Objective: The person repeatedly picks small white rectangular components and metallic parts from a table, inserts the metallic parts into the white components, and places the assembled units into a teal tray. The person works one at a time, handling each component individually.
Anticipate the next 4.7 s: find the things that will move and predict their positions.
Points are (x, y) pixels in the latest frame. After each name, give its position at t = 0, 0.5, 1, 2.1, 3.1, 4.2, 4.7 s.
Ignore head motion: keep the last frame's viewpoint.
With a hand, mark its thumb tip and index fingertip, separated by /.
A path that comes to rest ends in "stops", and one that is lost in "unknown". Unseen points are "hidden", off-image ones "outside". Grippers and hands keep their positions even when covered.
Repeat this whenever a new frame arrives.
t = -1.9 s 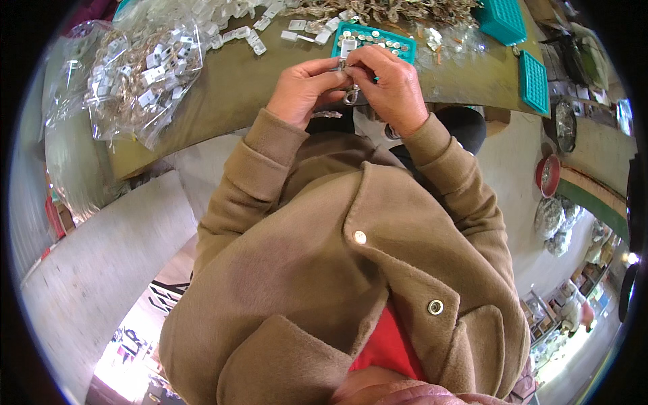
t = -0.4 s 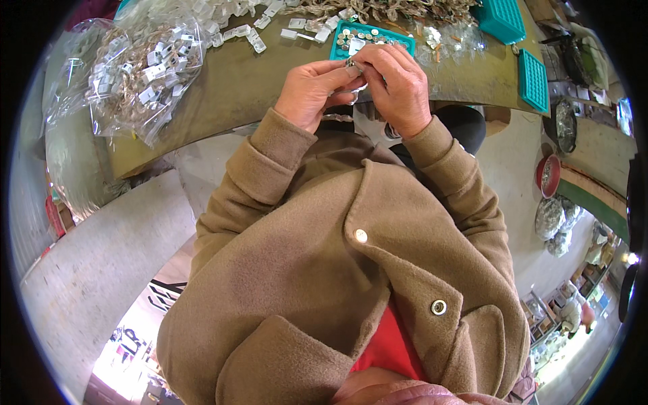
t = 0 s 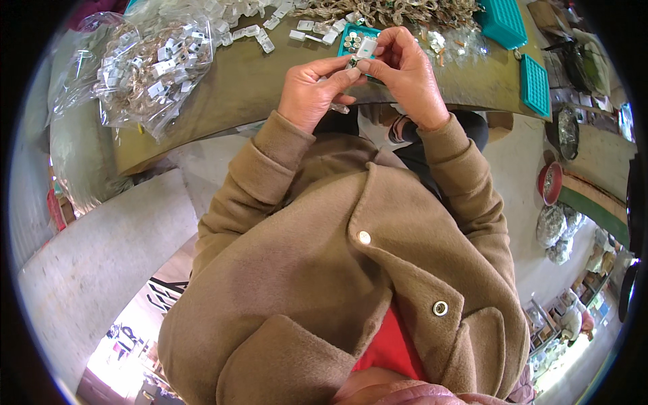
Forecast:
small white hinged plastic case: (361, 55) (361, 61) (355, 64) (387, 82) (390, 96) (374, 77) (368, 81)
coiled copper LED wire bundle: (340, 106) (344, 106) (364, 104) (371, 124) (370, 127) (358, 113) (353, 120)
left hand: (353, 70)/(356, 60) (345, 64)/(357, 66) (337, 53)/(349, 66) (383, 79)/(396, 86) (384, 90)/(395, 100) (364, 68)/(371, 80) (364, 74)/(367, 85)
right hand: (361, 61)/(370, 44) (361, 53)/(354, 64) (361, 68)/(344, 51) (438, 110)/(440, 94) (438, 102)/(440, 95) (388, 76)/(384, 74) (379, 79)/(375, 76)

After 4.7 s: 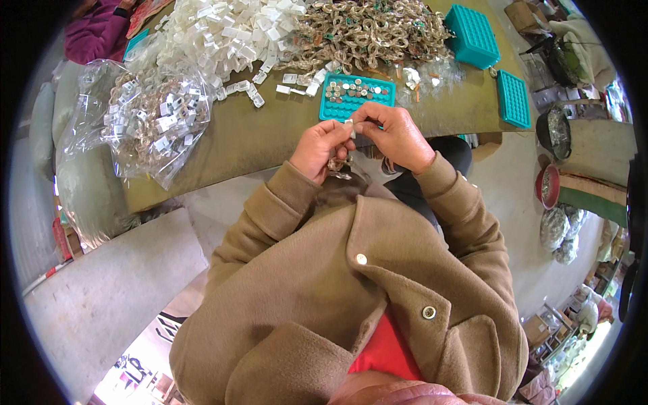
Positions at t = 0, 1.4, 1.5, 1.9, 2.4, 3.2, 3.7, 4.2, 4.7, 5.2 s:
coiled copper LED wire bundle: hidden (333, 82) (331, 93) (332, 102) (336, 103) (334, 124) (341, 133) (344, 132) (345, 148) (348, 146)
small white hinged plastic case: (289, 90) (289, 90) (289, 90) (289, 90) (289, 90) (291, 89) (294, 84) (335, 97) (325, 95) (336, 96)
left hand: (346, 122)/(350, 131) (331, 68)/(336, 56) (328, 73)/(336, 71) (332, 82)/(339, 82) (340, 99)/(339, 98) (299, 97)/(300, 87) (284, 94)/(286, 90) (327, 113)/(327, 94) (319, 112)/(324, 95) (332, 115)/(333, 97)
right hand: (359, 125)/(356, 123) (335, 41)/(339, 45) (338, 49)/(341, 51) (349, 69)/(344, 61) (349, 93)/(351, 92) (355, 99)/(357, 100) (335, 106)/(337, 109) (341, 106)/(341, 106) (343, 111)/(341, 115) (338, 114)/(338, 114)

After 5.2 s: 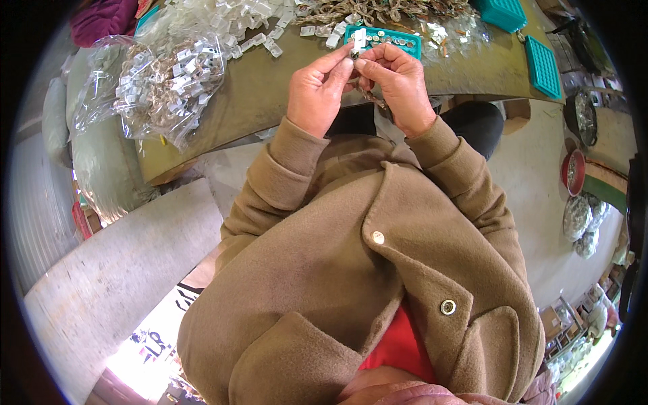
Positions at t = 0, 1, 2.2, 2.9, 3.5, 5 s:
coiled copper LED wire bundle: (372, 96) (372, 93) (386, 82) (383, 81) (377, 82) (374, 79)
small white hinged plastic case: (357, 45) (330, 53) (370, 54) (374, 47) (374, 50) (369, 46)
left hand: (353, 62)/(354, 46) (319, 56)/(331, 51) (369, 68)/(376, 64) (371, 65)/(373, 55) (373, 71)/(370, 55) (365, 63)/(365, 49)
right hand: (360, 62)/(360, 63) (361, 65)/(369, 59) (410, 47)/(412, 43) (385, 62)/(388, 53) (379, 69)/(383, 60) (376, 69)/(378, 58)

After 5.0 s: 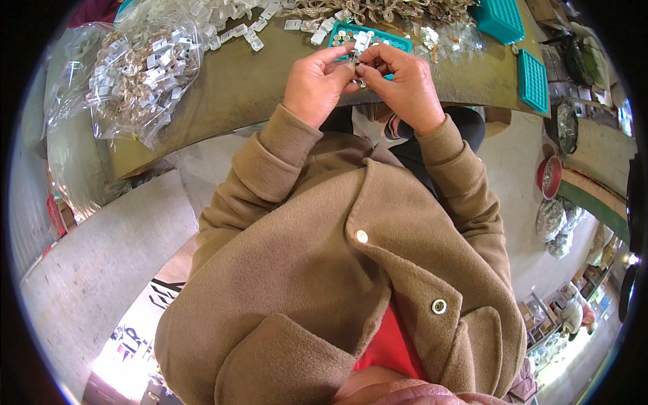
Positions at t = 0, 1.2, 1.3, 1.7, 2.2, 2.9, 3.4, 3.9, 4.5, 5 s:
coiled copper LED wire bundle: (359, 81) hidden hidden (370, 89) (368, 84) hidden hidden (390, 90) (383, 105) (377, 118)
small white hinged plastic case: (359, 48) (357, 62) (356, 61) (351, 54) (356, 49) (362, 55) (373, 57) (373, 66) (395, 98) (388, 76)
left hand: (351, 64)/(352, 48) (353, 74)/(357, 68) (352, 72)/(356, 67) (346, 60)/(357, 63) (352, 62)/(361, 59) (357, 70)/(360, 56) (355, 66)/(368, 65) (352, 58)/(362, 61) (387, 92)/(394, 95) (385, 69)/(395, 79)
right hand: (363, 71)/(366, 59) (366, 78)/(364, 78) (368, 75)/(363, 71) (387, 51)/(386, 46) (378, 55)/(380, 46) (368, 65)/(372, 56) (371, 50)/(369, 67) (381, 69)/(363, 53) (401, 111)/(412, 90) (435, 94)/(443, 80)

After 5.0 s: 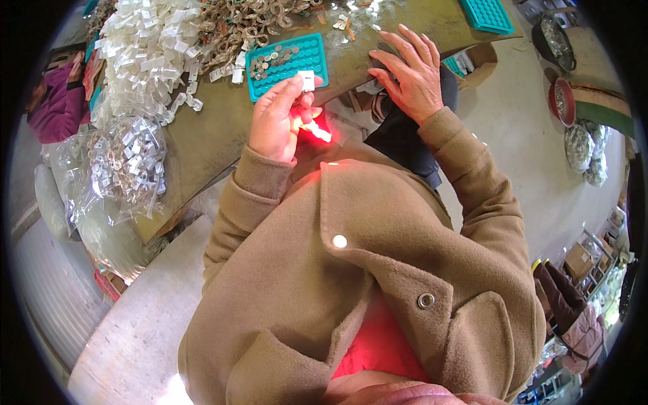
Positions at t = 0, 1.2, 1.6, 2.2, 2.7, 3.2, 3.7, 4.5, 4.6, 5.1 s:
coiled copper LED wire bundle: (313, 126) (318, 136) (311, 130) (292, 123) (282, 118) (244, 98) (238, 106) (232, 149) (232, 153) (219, 134)
small white hinged plastic case: (306, 81) (318, 85) (313, 84) (290, 73) (266, 75) hidden hidden hidden hidden hidden
coiled copper LED wire bundle: hidden hidden hidden hidden hidden (244, 2) (235, 75) (264, 107) (260, 111) (258, 134)
left hand: (297, 78)/(317, 79) (302, 83)/(321, 86) (304, 83)/(316, 87) (288, 73)/(296, 76) (251, 69)/(267, 67) (206, 69)/(215, 66) (222, 80)/(225, 80) (255, 106)/(256, 102) (219, 103)/(222, 103) (202, 95)/(204, 102)
right hand: (372, 71)/(374, 52) (331, 77)/(327, 74) (324, 80)/(323, 76) (303, 66)/(302, 63) outside outside (232, 58)/(224, 54) (266, 81)/(270, 79) (264, 83)/(268, 82) (248, 114)/(251, 113)

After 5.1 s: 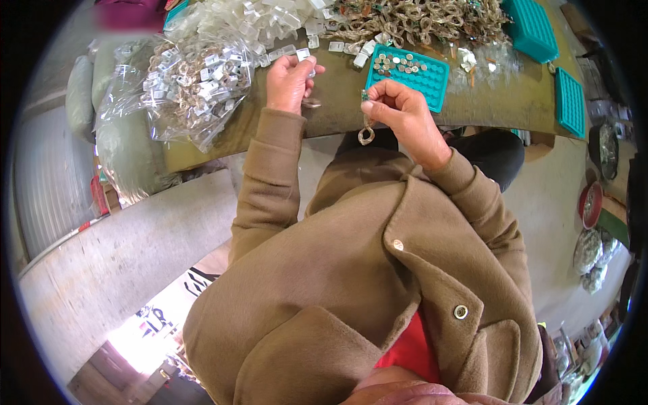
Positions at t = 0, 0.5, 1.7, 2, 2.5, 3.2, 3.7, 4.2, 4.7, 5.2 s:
coiled copper LED wire bundle: (311, 102) hidden hidden hidden (361, 135) hidden hidden (379, 132) stops
small white hinged plastic case: hidden hidden hidden hidden hidden (342, 110) (355, 112) (367, 113) hidden hidden
coiled copper LED wire bundle: (366, 124) (388, 116) (387, 121) (385, 118) (385, 113) (371, 129) (376, 132) (405, 116) stops
small white hinged plastic case: (306, 61) (365, 69) (368, 67) (368, 66) (374, 68) (355, 79) (362, 80) (384, 81) (391, 81) (390, 78)
left hand: (312, 58)/(309, 65) (364, 79)/(372, 69) (361, 82)/(360, 64) (363, 81)/(361, 64) (369, 84)/(368, 72) (348, 80)/(361, 75) (347, 80)/(360, 74) (380, 92)/(387, 88) (387, 92)/(394, 90) (384, 86)/(392, 85)
right hand: (365, 101)/(369, 101) (382, 80)/(382, 86) (380, 83)/(383, 89) (381, 81)/(385, 88) (375, 86)/(377, 89) (383, 95)/(386, 89) (384, 92)/(389, 87) (438, 73)/(439, 72) (430, 66)/(433, 64) (422, 71)/(418, 65)

